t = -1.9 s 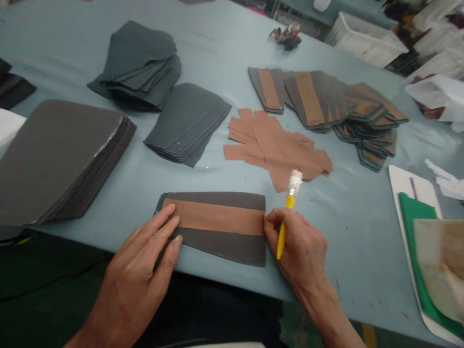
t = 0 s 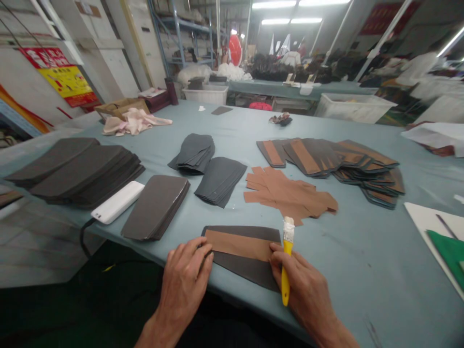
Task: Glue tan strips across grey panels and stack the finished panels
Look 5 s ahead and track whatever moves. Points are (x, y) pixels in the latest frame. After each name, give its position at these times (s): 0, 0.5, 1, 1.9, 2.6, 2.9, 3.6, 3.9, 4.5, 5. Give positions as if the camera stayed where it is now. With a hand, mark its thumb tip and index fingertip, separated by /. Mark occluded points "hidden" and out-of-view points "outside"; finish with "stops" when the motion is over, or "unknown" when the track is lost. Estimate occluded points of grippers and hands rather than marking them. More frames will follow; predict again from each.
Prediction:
yellow-handled glue brush: (287, 258) (288, 258) (288, 254) (294, 245) (259, 214) (259, 216) (288, 235) (290, 243) (274, 238) (266, 239)
grey panel with tan strip: (241, 250) (246, 252) (246, 258) (246, 258) (245, 258) (245, 257) (246, 254) (247, 254) (241, 257) (239, 260)
left hand: (208, 252)/(213, 246) (231, 243)/(231, 230) (233, 257)/(232, 237) (242, 232)/(240, 214) (238, 231)/(239, 214) (237, 232)/(241, 215) (232, 231)/(240, 222) (232, 230)/(242, 220) (248, 243)/(253, 226) (244, 244)/(252, 226)
right hand: (277, 259)/(274, 265) (277, 258)/(273, 264) (279, 257)/(277, 263) (277, 244)/(275, 246) (253, 222)/(246, 219) (255, 224)/(247, 221) (276, 239)/(273, 236) (276, 248)/(273, 243) (263, 244)/(256, 237) (261, 250)/(250, 239)

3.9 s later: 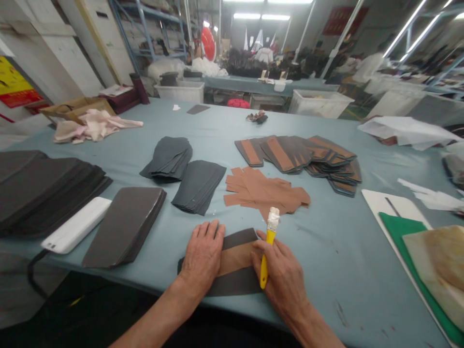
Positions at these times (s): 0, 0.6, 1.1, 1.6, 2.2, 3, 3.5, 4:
yellow-handled glue brush: (268, 246) (253, 244) (246, 243) (266, 241) (219, 206) (274, 233) (250, 236) (248, 237)
grey panel with tan strip: (229, 262) (222, 267) (222, 269) (225, 266) (222, 269) (228, 269) (211, 278) (212, 279)
left hand: (213, 239)/(223, 227) (230, 250)/(234, 231) (225, 252)/(233, 232) (216, 240)/(223, 226) (261, 347)/(254, 285) (164, 308)/(168, 298) (163, 305)/(180, 325) (176, 294)/(178, 329)
right hand: (256, 252)/(253, 248) (243, 251)/(236, 244) (242, 255)/(231, 246) (255, 248)/(249, 241) (211, 220)/(206, 215) (252, 240)/(263, 233) (231, 248)/(238, 239) (229, 248)/(235, 242)

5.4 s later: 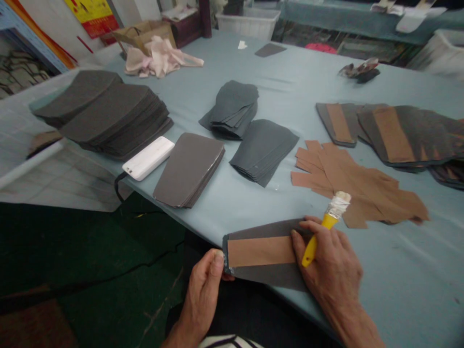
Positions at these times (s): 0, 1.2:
yellow-handled glue brush: (325, 228) (303, 244)
grey panel with tan strip: (268, 253) (254, 287)
left hand: (222, 253)/(230, 272) (278, 252)/(262, 259)
right hand: (295, 231)/(300, 227) (286, 246)/(282, 244)

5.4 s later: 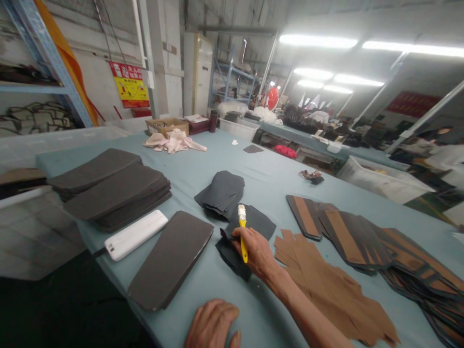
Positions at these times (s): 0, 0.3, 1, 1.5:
yellow-handled glue brush: (243, 232) (258, 224) (439, 317) outside
dark grey fabric piece: (245, 235) (244, 225) (355, 292) outside
right hand: (230, 243)/(232, 236) (244, 224)/(247, 218) (406, 284)/(400, 291) outside

